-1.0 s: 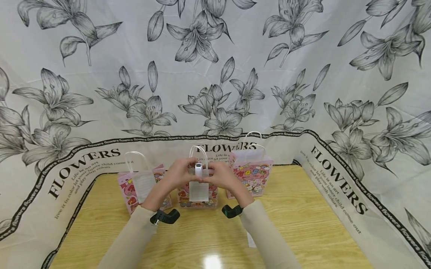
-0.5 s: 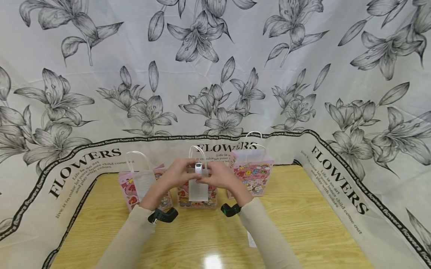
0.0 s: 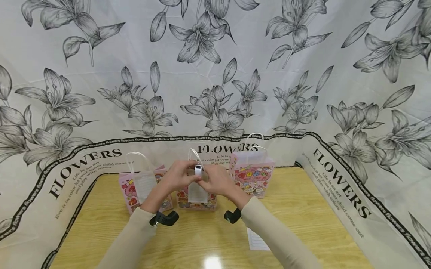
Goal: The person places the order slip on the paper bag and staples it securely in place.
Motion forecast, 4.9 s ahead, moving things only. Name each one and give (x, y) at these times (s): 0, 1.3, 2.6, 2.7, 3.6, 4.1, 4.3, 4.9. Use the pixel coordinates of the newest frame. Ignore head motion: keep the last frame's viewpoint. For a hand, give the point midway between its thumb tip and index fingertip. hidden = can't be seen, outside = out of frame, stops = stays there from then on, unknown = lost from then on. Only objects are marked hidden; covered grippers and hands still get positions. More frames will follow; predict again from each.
small white stapler: (198, 170) (184, 171) (164, 222) (164, 223) (159, 226) (153, 232) (151, 233) (149, 234)
left hand: (208, 173) (195, 170) (177, 221) (177, 222) (173, 225) (167, 228) (165, 231) (164, 232)
right hand: (204, 177) (207, 173) (207, 170) (207, 170) (219, 160) (234, 178) (241, 185) (254, 196)

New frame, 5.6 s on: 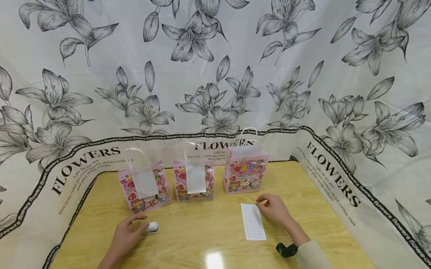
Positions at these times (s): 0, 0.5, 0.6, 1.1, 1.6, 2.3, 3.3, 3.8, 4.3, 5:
white order slip: (253, 222) (253, 222) (253, 222) (253, 222) (254, 219) (246, 212) (250, 176) (255, 166) (254, 168) (249, 174)
left hand: (156, 219) (160, 219) (164, 217) (169, 223) (171, 225) (173, 224) (177, 229) (176, 229) (177, 229) (196, 224)
right hand: (263, 202) (264, 206) (263, 204) (262, 206) (264, 204) (260, 198) (261, 167) (268, 158) (266, 158) (263, 161)

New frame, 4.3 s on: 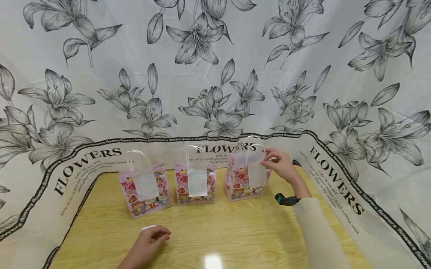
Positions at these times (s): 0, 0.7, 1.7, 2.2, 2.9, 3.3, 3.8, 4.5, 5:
pink cartoon paper bag: (247, 177) (247, 181) (240, 202) (231, 209) (225, 209) (223, 210) (223, 210) (222, 208) (216, 208)
white order slip: (257, 173) (252, 179) (244, 201) (236, 206) (228, 205) (226, 207) (225, 207) (223, 205) (217, 205)
left hand: (177, 233) (197, 228) (226, 193) (224, 190) (224, 191) (223, 191) (218, 190) (162, 215) (166, 226)
right hand: (269, 162) (265, 166) (257, 186) (247, 190) (240, 190) (239, 190) (240, 193) (236, 192) (231, 191)

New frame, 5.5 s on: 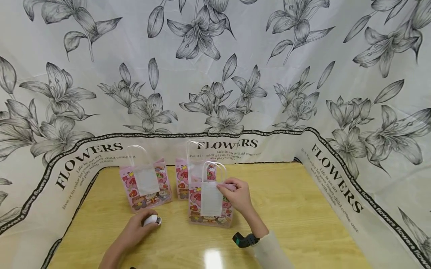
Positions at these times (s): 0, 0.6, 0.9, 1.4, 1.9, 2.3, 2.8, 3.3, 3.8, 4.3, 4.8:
small white stapler: (152, 220) (163, 211) (168, 206) (183, 187) (207, 183) (209, 180) (211, 180) (211, 184) (213, 183) (210, 182) (209, 183)
left hand: (166, 218) (173, 207) (180, 203) (193, 183) (218, 179) (218, 179) (221, 178) (219, 188) stops
right hand: (226, 186) (226, 186) (226, 186) (226, 187) (225, 186) (224, 187) (224, 187) (222, 187) (216, 187) (217, 191) (215, 191)

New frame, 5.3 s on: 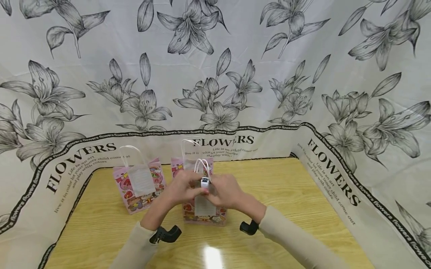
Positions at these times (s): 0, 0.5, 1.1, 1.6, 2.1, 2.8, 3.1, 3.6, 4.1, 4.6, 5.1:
small white stapler: (205, 183) (205, 184) (190, 180) (166, 188) (157, 203) (153, 218) (150, 223) (141, 227) (138, 229) stops
pink cartoon paper bag: (205, 203) (204, 203) (203, 202) (204, 203) (216, 199) (231, 194) (238, 188) (239, 183) stops
white order slip: (205, 201) (204, 202) (204, 199) (206, 199) (218, 195) (232, 190) (239, 184) (241, 179) stops
left hand: (216, 187) (216, 187) (199, 179) (174, 184) (166, 198) (165, 215) (162, 222) (156, 225) (153, 228) stops
right hand: (210, 189) (209, 188) (210, 186) (213, 184) (224, 181) (240, 175) (246, 171) (250, 166) (249, 165) stops

